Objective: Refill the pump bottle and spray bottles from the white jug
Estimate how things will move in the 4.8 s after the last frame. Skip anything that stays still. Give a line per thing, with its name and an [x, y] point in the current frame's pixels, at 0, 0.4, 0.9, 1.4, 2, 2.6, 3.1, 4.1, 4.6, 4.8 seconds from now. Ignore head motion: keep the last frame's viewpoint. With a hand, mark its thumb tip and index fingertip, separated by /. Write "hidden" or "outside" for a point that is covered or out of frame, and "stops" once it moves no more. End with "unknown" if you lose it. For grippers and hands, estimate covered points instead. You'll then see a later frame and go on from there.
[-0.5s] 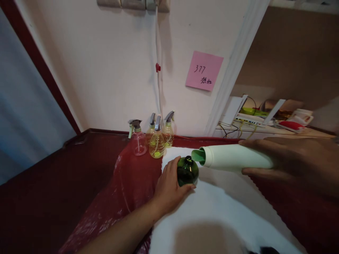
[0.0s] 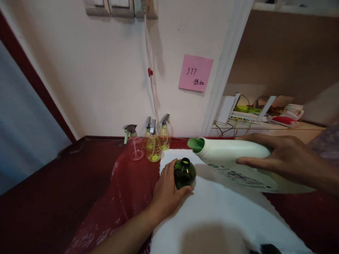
white detergent jug: [244, 162] [229, 152] [217, 144] [223, 141] stops
dark green pump bottle: [185, 174] [181, 174] [180, 174] [179, 172] [183, 173] [200, 197] [201, 199] stops
black pump head with tube: [268, 249] [268, 249] [268, 249] [268, 249] [272, 232] [308, 146] [220, 180] [219, 177] [217, 173] [216, 173]
left hand: [189, 187]/[177, 160] [186, 184]/[175, 159] [185, 181]/[174, 158] [186, 180]/[174, 157] [194, 181]/[179, 156] [211, 215]/[196, 175] [221, 218]/[205, 176] [220, 219]/[204, 176] [221, 222]/[205, 176] [221, 219]/[206, 177]

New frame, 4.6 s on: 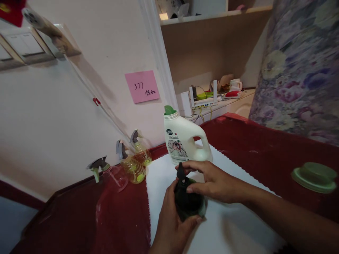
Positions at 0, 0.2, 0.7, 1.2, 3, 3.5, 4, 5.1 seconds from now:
dark green pump bottle: [190, 202] [189, 202] [188, 201] [189, 201] [218, 129] [213, 130] [219, 131] [219, 131]
black pump head with tube: [182, 176] [183, 175] [185, 178] [182, 181] [217, 111] [212, 115] hidden [217, 115]
right hand: [186, 191]/[178, 173] [184, 199]/[179, 173] [186, 202]/[175, 165] [186, 192]/[177, 166] [215, 124]/[217, 120] [210, 126]/[214, 122] [205, 109]/[207, 110] [177, 171]/[187, 185]

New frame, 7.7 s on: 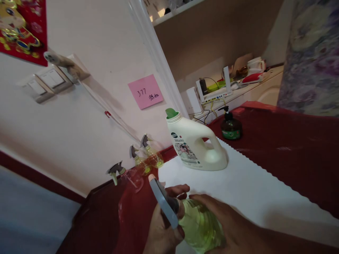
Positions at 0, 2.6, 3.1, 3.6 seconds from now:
yellow spray bottle: [200, 226] [198, 215] [199, 207] [198, 206]
grey and peach spray head: [166, 202] hidden [153, 199] [156, 203]
right hand: outside/[187, 201] [205, 246]/[192, 192] [205, 230]/[194, 187] [206, 229]/[195, 184]

